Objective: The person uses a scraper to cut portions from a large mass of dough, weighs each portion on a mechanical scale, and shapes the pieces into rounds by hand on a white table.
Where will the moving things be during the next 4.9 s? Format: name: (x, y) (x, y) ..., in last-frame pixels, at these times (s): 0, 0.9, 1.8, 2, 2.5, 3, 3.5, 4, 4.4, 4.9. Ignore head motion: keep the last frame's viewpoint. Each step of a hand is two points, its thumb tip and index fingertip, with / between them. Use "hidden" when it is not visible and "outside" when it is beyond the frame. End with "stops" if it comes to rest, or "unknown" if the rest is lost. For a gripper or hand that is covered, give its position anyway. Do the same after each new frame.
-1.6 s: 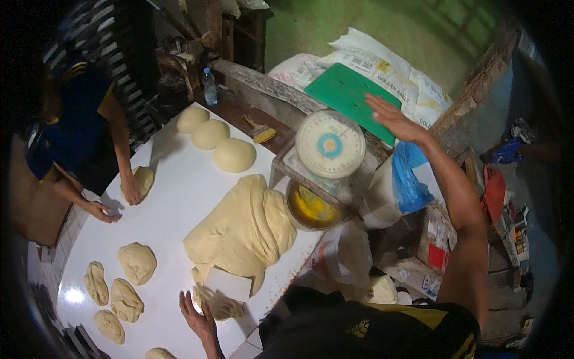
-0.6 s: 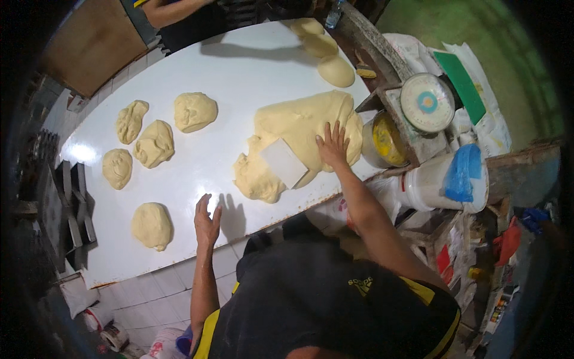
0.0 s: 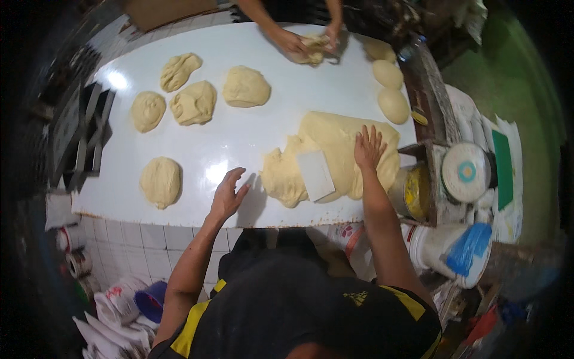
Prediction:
white plastic dough scraper: (316, 175) (318, 158) (296, 172) (307, 199) (351, 180) (386, 214) (381, 215) (327, 211) (319, 195) (293, 184)
portion of dough: hidden (297, 182) (271, 202) (263, 205) (306, 145) (510, 151) (509, 161) stops
left hand: (248, 184)/(243, 169) (304, 153)/(292, 148) (250, 200)/(245, 193) (240, 203)/(222, 187) (305, 106)/(328, 117) (526, 147)/(520, 151) (540, 121)/(538, 105) (263, 199)/(256, 196) (281, 191)/(282, 187) (279, 186)/(278, 179)
right hand: (361, 134)/(369, 124) (320, 152)/(325, 149) (295, 169)/(302, 168) (304, 188)/(310, 188) (354, 174)/(347, 170) (391, 212)/(392, 209) (384, 212)/(384, 211) (328, 208)/(333, 203) (315, 199)/(325, 195) (293, 181)/(300, 178)

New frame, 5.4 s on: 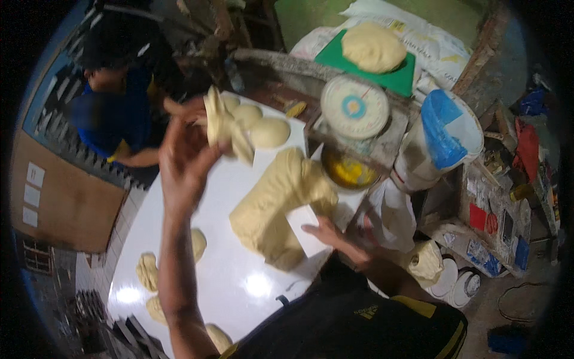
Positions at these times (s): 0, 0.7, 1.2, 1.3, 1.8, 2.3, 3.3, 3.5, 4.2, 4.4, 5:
white plastic dough scraper: (308, 230) (338, 229) (318, 254) (328, 253) (455, 83) (404, 34) (338, 248) (348, 235) (350, 232) (341, 243) (363, 221)
small strip of dough: (224, 124) (370, 36) hidden hidden hidden hidden hidden hidden hidden hidden hidden
left hand: (230, 142)/(214, 108) (294, 106)/(276, 85) (276, 273)/(269, 263) (274, 263)/(270, 260) (381, 63)/(382, 46) (359, 54)/(359, 48) (259, 201)/(254, 192) (313, 110)/(307, 99) (253, 50)/(253, 29) (263, 216)/(260, 198) (273, 208)/(269, 199)
right hand: (302, 228)/(304, 224) (335, 226)/(334, 223) (317, 252)/(319, 242) (323, 251)/(327, 243) (452, 79)/(451, 73) (402, 30)/(402, 23) (336, 247)/(337, 241) (347, 232)/(346, 229) (348, 230)/(346, 226) (343, 240)/(343, 234) (361, 218)/(365, 209)

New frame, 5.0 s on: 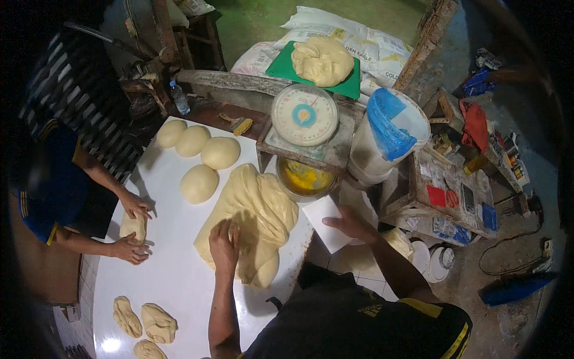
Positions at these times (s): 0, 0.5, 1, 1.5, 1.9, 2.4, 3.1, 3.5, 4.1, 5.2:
white plastic dough scraper: (328, 223) (345, 95) (284, 57) (372, 33) (395, 51) (364, 65) (275, 219) (254, 239) (207, 221) (226, 254)
portion of dough: (322, 61) (322, 61) (322, 61) (322, 61) (322, 61) (329, 56) (153, 281) (139, 287) stops
portion of dough: hidden hidden hidden hidden hidden hidden hidden hidden (233, 265) (219, 284)
left hand: (237, 228)/(232, 221) (298, 89)/(290, 76) (294, 84)/(294, 79) (230, 237)/(221, 231) (256, 186)/(252, 180) (278, 73)/(275, 70) (131, 293)/(132, 272) (151, 242)/(140, 237) (212, 264)/(211, 262) (206, 288)/(202, 283)
right hand: (326, 221)/(327, 212) (341, 95)/(344, 83) (298, 63)/(301, 56) (370, 24)/(367, 27) (392, 42)/(391, 47) (342, 54)/(342, 56) (275, 219)/(270, 211) (248, 237)/(249, 230) (208, 227)/(215, 224) (225, 269)/(228, 263)

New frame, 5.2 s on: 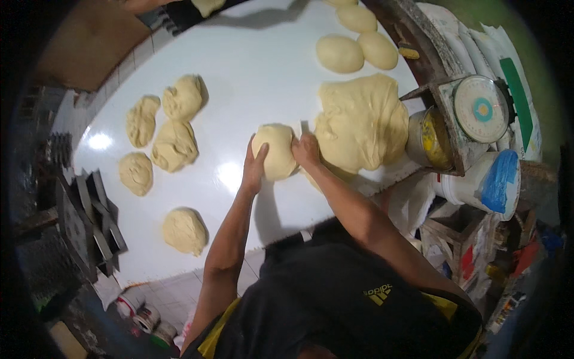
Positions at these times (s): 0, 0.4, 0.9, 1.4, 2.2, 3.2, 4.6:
white plastic dough scraper: (303, 130) (354, 142) (400, 156) (378, 177) (360, 178) (384, 171) (356, 186)
portion of dough: (275, 152) (339, 62) (523, 88) stops
left hand: (264, 147)/(258, 138) (312, 39)/(336, 44) (528, 67)/(513, 57) (311, 98)/(298, 74) (322, 184)/(308, 174) (518, 102)/(527, 86) (300, 173)/(297, 172)
right hand: (290, 142)/(296, 139) (357, 131)/(349, 131) (409, 154)/(398, 150) (384, 172)/(374, 167) (362, 177)/(363, 169) (387, 169)/(387, 161) (356, 182)/(360, 173)

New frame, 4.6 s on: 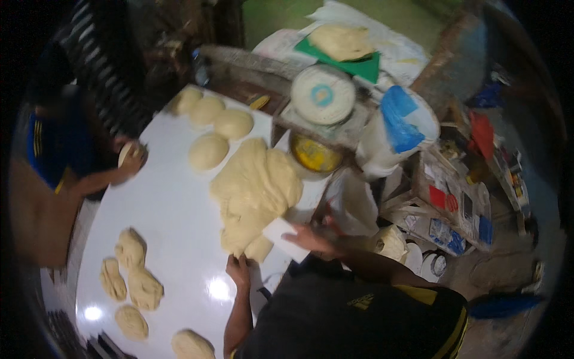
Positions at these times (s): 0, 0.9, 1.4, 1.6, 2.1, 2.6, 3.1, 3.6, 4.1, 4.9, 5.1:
white plastic dough scraper: (287, 239) (322, 95) (385, 65) (353, 46) (247, 194) (227, 204) (250, 213) (265, 230) (299, 169) (324, 191) (301, 218)
portion of dough: (341, 42) (341, 42) (356, 48) (314, 42) (174, 251) stops
portion of dough: hidden hidden hidden hidden hidden (260, 238) (260, 248) (249, 260) (243, 138) (358, 51) (358, 51)
left hand: (243, 255)/(241, 256) (260, 136)/(247, 110) (353, 51)/(336, 30) (280, 35)/(296, 33) (168, 243)/(155, 244) (239, 218)/(234, 219) (246, 259)/(248, 255) (240, 272)/(224, 269) (218, 106)/(244, 107) (293, 47)/(289, 50) (250, 261)/(248, 258)
right hand: (283, 236)/(285, 227) (324, 96)/(322, 96) (368, 46)/(363, 46) (340, 28)/(330, 26) (242, 187)/(238, 183) (233, 206)/(236, 202) (252, 220)/(252, 208) (261, 241)/(264, 229) (300, 162)/(292, 162) (322, 183)/(315, 186) (300, 211)/(295, 210)

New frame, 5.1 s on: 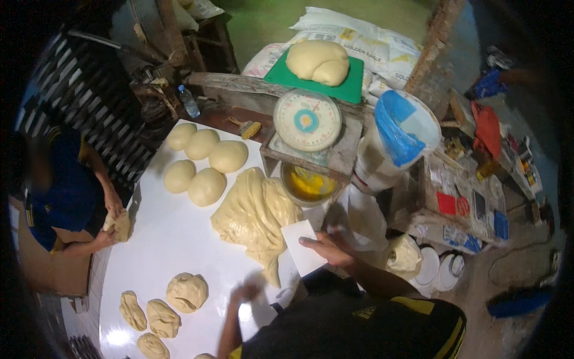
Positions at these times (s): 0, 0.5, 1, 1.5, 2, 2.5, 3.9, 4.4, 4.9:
white plastic dough scraper: (304, 247) (288, 280) (315, 279) (264, 277) (290, 261) (316, 247) (389, 64) (319, 106) (266, 270)
portion of dough: (317, 62) (317, 62) (317, 62) (317, 62) (317, 62) (317, 62) (345, 65) (243, 143) (148, 282)
small bit of dough: hidden hidden (264, 266) (260, 291) (250, 129) (329, 57) hidden hidden hidden
left hand: (260, 287)/(259, 284) (266, 288)/(256, 283) (260, 271)/(257, 264) (257, 293)/(254, 287) (257, 161)/(242, 134) (289, 111)/(282, 87) (269, 80)/(282, 69) (208, 150)/(225, 126) (136, 284)/(139, 268)
right hand: (302, 240)/(298, 239) (285, 279)/(289, 271) (311, 278)/(313, 271) (265, 283)/(269, 276) (288, 262)/(289, 254) (313, 245)/(312, 243) (378, 56)/(381, 58) (304, 94)/(294, 90) (259, 263)/(258, 258)

